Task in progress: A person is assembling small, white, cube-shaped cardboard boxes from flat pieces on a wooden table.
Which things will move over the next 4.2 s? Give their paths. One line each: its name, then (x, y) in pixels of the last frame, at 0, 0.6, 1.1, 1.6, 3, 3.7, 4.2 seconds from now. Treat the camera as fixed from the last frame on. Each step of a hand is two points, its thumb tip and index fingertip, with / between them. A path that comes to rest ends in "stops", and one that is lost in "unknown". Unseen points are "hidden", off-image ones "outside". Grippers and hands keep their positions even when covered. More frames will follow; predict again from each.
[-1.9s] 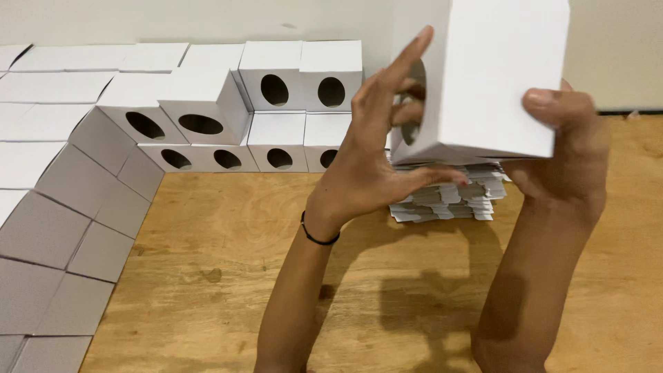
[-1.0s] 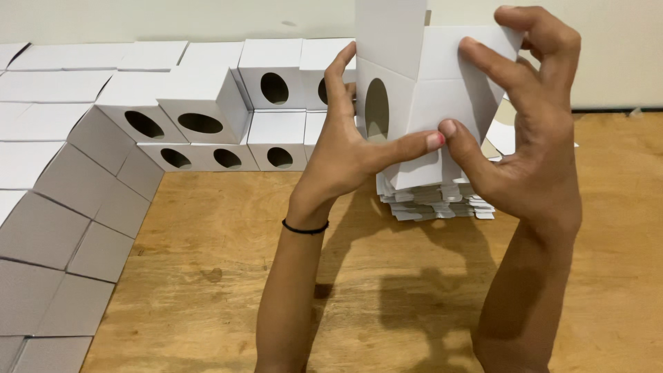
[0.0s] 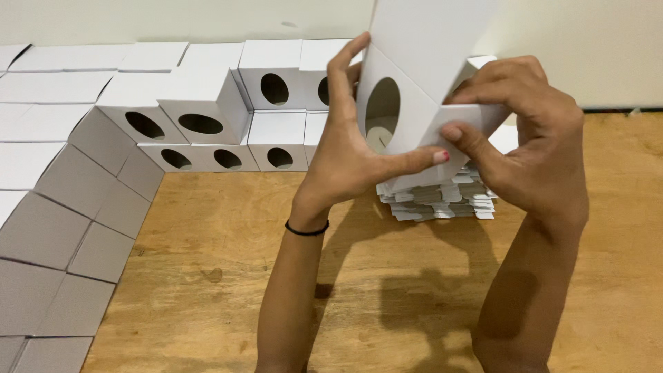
white cardboard box with oval window: (420, 119) (454, 102) (452, 103) (456, 103) (461, 102) (458, 103) (453, 107)
white cardboard box with oval window: (204, 107) (204, 107) (205, 96) (192, 41) (245, 85) (217, 104) (214, 103)
left hand: (443, 160)/(367, 41) (168, 116)/(182, 120) (182, 115)/(188, 100) (238, 71)/(206, 82) (250, 89)/(179, 84) (190, 125)/(192, 124) (204, 113)/(204, 125)
right hand: (439, 129)/(455, 110) (489, 103)/(501, 102) (483, 103)/(501, 98) (485, 103)/(501, 95) (491, 100)/(508, 94) (486, 102)/(504, 92) (478, 106)/(493, 94)

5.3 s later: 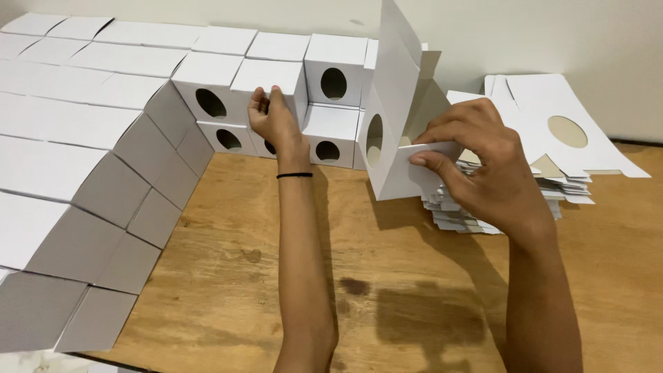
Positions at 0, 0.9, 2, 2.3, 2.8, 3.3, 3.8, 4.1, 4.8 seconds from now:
white cardboard box with oval window: (406, 140) (414, 139) (429, 147) (434, 150) (441, 160) (467, 173) (477, 175) (462, 167) (457, 178)
left hand: (275, 94)/(265, 95) (291, 93)/(261, 91) (430, 166)/(413, 68) (444, 169)/(442, 85) (389, 140)/(431, 110) (441, 177)/(493, 113) (451, 194)/(513, 110) (433, 177)/(482, 106) (403, 135)/(444, 128)
right hand: (414, 162)/(421, 149) (419, 162)/(426, 147) (441, 142)/(445, 141) (453, 134)/(456, 127) (508, 122)/(494, 117) (499, 137)/(494, 146) (508, 126)/(507, 131) (515, 139)/(509, 159) (501, 137)/(494, 110)

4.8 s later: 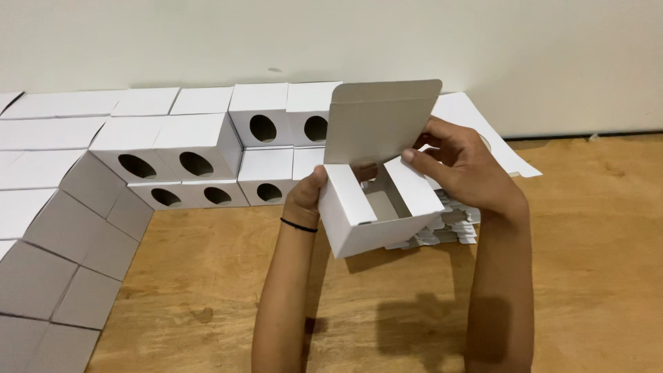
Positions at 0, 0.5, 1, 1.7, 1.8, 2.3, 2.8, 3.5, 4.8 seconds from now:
white cardboard box with oval window: (379, 202) (409, 164) (399, 161) (409, 164) (416, 171) (424, 184) (414, 173) (408, 159) (404, 151)
left hand: (325, 170)/(365, 155) (392, 198)/(379, 114) (377, 176)/(361, 87) (392, 191)/(383, 117) (399, 198)/(393, 115) (411, 201)/(410, 123) (392, 176)/(394, 126) (385, 135)/(387, 122) (387, 133)/(374, 144)
right hand: (402, 163)/(392, 140) (445, 121)/(440, 111) (431, 187)/(429, 107) (439, 152)/(441, 130) (431, 144)/(441, 137) (438, 151)/(442, 142) (478, 225)/(434, 126) (435, 214)/(423, 164) (429, 124)/(426, 129)

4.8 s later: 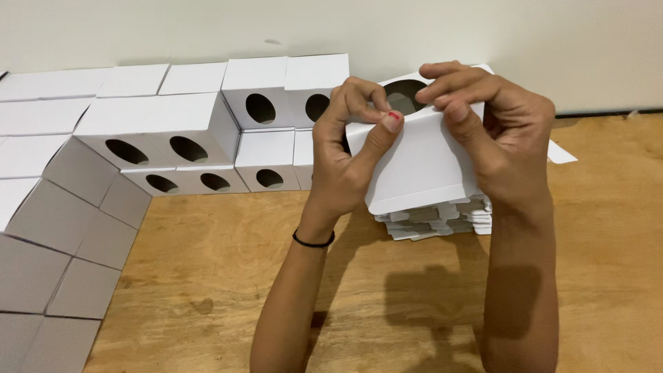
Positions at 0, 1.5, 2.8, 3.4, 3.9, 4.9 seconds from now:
white cardboard box with oval window: (416, 143) (410, 154) (451, 145) (475, 140) (448, 130) (435, 137)
left hand: (396, 122)/(380, 135) (402, 143)/(388, 146) (438, 216)/(407, 64) (463, 208)/(452, 112) (408, 141)/(391, 52) (427, 157)/(413, 81)
right hand: (449, 110)/(444, 116) (431, 132)/(430, 138) (533, 60)/(471, 61) (557, 52)/(515, 84) (457, 148)/(474, 123) (461, 139)/(450, 124)

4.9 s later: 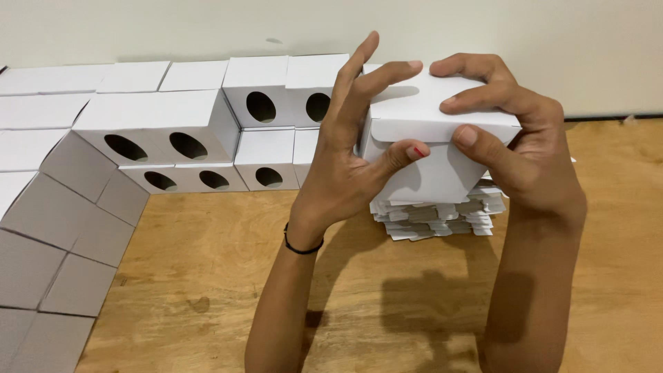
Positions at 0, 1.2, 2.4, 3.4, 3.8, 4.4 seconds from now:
white cardboard box with oval window: (435, 133) (431, 153) (407, 129) (391, 99) (308, 105) (263, 123)
left hand: (427, 152)/(413, 76) (380, 137)/(397, 69) (353, 106)/(333, 68) (325, 81)/(337, 80) (251, 81)/(272, 83) (247, 123)/(240, 114)
right hand: (460, 135)/(450, 120) (455, 110)/(442, 88) (446, 174)/(459, 69) (431, 109)/(422, 78) (341, 131)/(350, 83) (301, 149)/(302, 121)

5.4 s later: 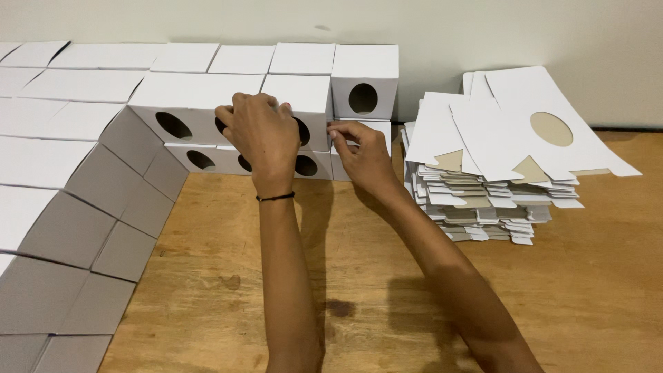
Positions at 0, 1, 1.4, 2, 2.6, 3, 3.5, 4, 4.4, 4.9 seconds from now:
flat white cardboard box blank: (530, 122) (530, 122) (532, 123) (499, 86) (460, 62) (466, 83) (477, 84) (487, 114) (495, 119) (455, 124)
left hand: (284, 118)/(275, 113) (308, 93)/(288, 87) (478, 145)/(466, 143) (433, 94)/(437, 89) (413, 85)/(426, 97) (435, 117)/(443, 135) (418, 104)/(401, 61) (394, 73)/(377, 115) (487, 142)/(382, 41) (428, 75)/(457, 89)
right hand: (336, 140)/(328, 136) (542, 133)/(585, 112) (562, 150)/(596, 158) (561, 86)/(547, 79) (426, 111)/(482, 47) (405, 156)/(484, 60) (451, 128)/(497, 80) (576, 70)/(556, 117) (549, 75)/(548, 129) (513, 224)/(490, 120)

